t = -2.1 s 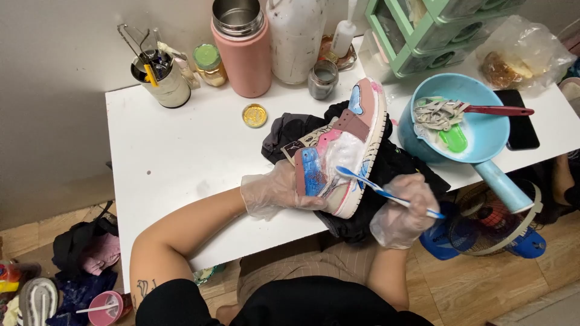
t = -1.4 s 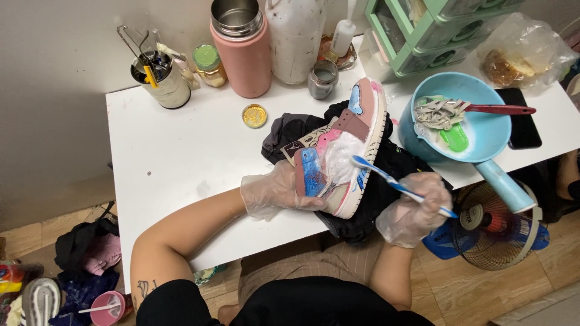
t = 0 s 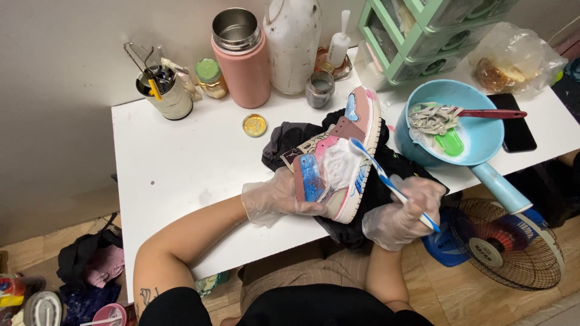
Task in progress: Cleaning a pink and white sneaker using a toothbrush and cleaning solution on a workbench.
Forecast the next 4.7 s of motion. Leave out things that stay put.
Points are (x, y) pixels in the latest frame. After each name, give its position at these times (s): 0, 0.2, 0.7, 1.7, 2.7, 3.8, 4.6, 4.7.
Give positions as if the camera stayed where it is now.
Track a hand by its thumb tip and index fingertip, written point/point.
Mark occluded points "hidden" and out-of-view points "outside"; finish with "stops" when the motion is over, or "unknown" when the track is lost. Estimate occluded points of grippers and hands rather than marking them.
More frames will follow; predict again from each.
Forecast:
pink and white sneaker: (342, 158) (341, 156) (340, 156) (340, 155) (339, 147) (338, 143) (338, 147) (338, 152)
blue and white toothbrush: (392, 186) (392, 191) (481, 169) (454, 154) stops
black cloth: (382, 176) (382, 176) (382, 176) (392, 179) (355, 161) (360, 159) (371, 159) (372, 159)
left hand: (324, 208)/(322, 174) (323, 207)/(320, 174) (321, 207)/(327, 172) (319, 207)/(315, 177) (320, 209)/(320, 173) (314, 195)/(330, 179) (324, 210)/(325, 178) (325, 209)/(325, 177)
right hand: (424, 204)/(404, 199) (425, 207)/(400, 199) (493, 164)/(489, 167) (436, 199)/(445, 175) (331, 189)/(329, 173) (295, 186)/(301, 177) (327, 157)/(345, 168) (329, 176)/(347, 186)

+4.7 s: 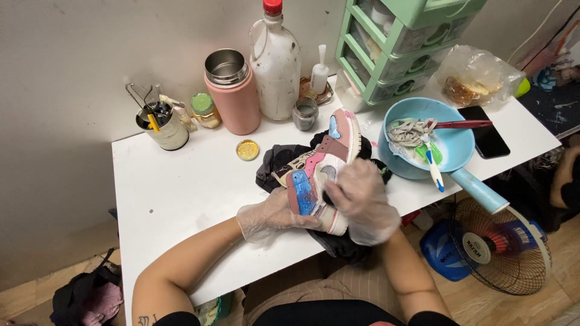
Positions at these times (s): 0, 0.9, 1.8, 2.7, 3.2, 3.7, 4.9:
blue and white toothbrush: (431, 163) (434, 159) (481, 153) (481, 148) (505, 147) (393, 177) (375, 186)
black cloth: (355, 172) (374, 179) stops
right hand: (319, 191)/(337, 200) (420, 152)/(436, 142) (471, 150)/(473, 144) (468, 158)/(469, 153) (500, 129)/(501, 143) (401, 168)/(393, 182) (389, 187)/(377, 194)

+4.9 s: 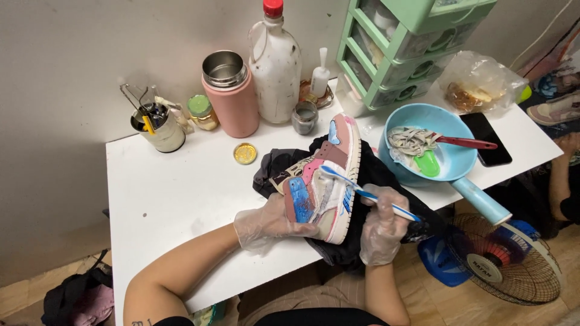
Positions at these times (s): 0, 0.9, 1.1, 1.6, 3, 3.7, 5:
blue and white toothbrush: (370, 195) (374, 199) (382, 203) (369, 205) (378, 202) (369, 210) (371, 208)
right hand: (384, 195)/(372, 202) (387, 198)/(376, 205) (400, 205)/(390, 212) (386, 202)/(373, 211) (396, 203)/(380, 213) (386, 203)/(374, 215) (390, 199)/(380, 216)

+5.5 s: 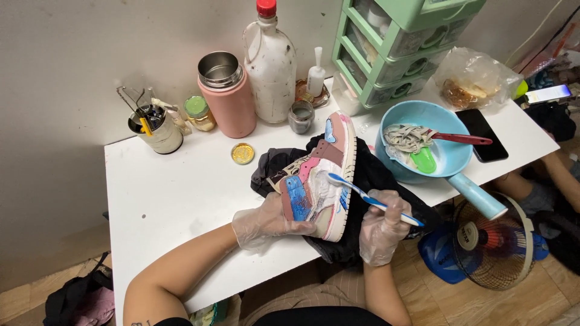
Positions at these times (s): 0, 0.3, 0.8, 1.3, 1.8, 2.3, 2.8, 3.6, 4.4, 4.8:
blue and white toothbrush: (373, 201) (374, 203) (375, 204) (437, 180) (443, 160) (419, 137) (438, 145) (431, 142) (429, 155) (429, 155)
red-handled paintbrush: (458, 138) (458, 138) (458, 138) (458, 138) (458, 138) (458, 138) (458, 138) hidden (461, 121) (416, 112)
bundle of grey shoelaces: (408, 138) (408, 138) (408, 138) (408, 138) (394, 140) (392, 142) (396, 148) (409, 158) stops
left hand: (313, 228)/(310, 198) (313, 229)/(309, 198) (312, 228)/(307, 198) (305, 228)/(301, 202) (305, 227)/(301, 200) (306, 228)/(302, 200) (308, 229)/(303, 203) (311, 226)/(288, 214) (311, 224)/(295, 209) (314, 223)/(296, 210)
right hand: (395, 195)/(379, 211) (395, 197)/(379, 211) (395, 198)/(379, 209) (449, 182)/(441, 185) (431, 147)/(431, 155) (416, 136)/(424, 136) (419, 144)/(426, 147) (422, 138)/(425, 141) (482, 130)/(483, 121) (497, 98)/(504, 78)

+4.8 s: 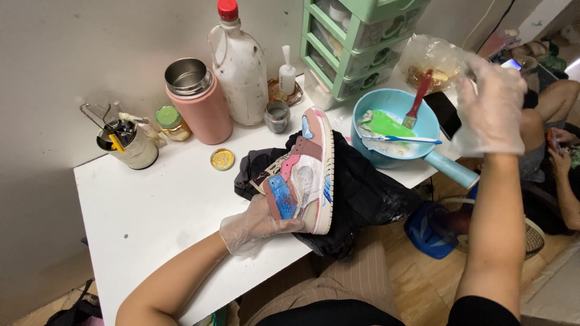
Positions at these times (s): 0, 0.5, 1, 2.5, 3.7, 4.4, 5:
blue and white toothbrush: (403, 139) (397, 127) (406, 125) (420, 134) (413, 136) (414, 128) (414, 129)
left hand: (302, 220)/(283, 209) (301, 222)/(289, 207) (303, 225)/(295, 195) (298, 225)/(290, 199) stops
right hand: (457, 80)/(460, 61) (409, 127)/(416, 128) (390, 124)/(395, 130) (408, 117)/(418, 132) (392, 122)/(402, 137) (404, 112)/(410, 130) (386, 117)/(397, 131)

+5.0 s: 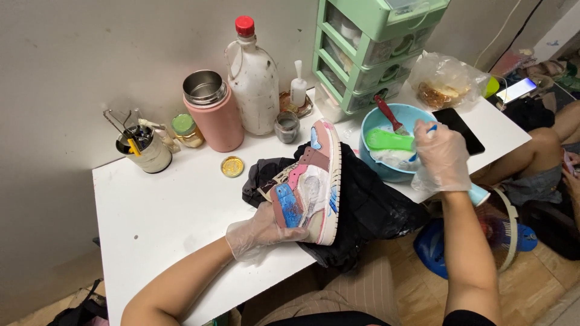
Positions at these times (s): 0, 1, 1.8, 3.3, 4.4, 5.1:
blue and white toothbrush: (422, 143) (421, 141) (444, 145) (438, 134) (355, 197) (461, 178)
left hand: (303, 233)/(297, 208) (304, 234)/(297, 210) (305, 231)/(289, 218) (302, 233)/(297, 208) (303, 236)/(297, 202) (290, 211)/(295, 201)
right hand: (394, 130)/(405, 145) (411, 127)/(420, 141) (442, 128)/(447, 142) (458, 118)/(444, 139) (374, 199)/(372, 204) (442, 169)/(441, 166)

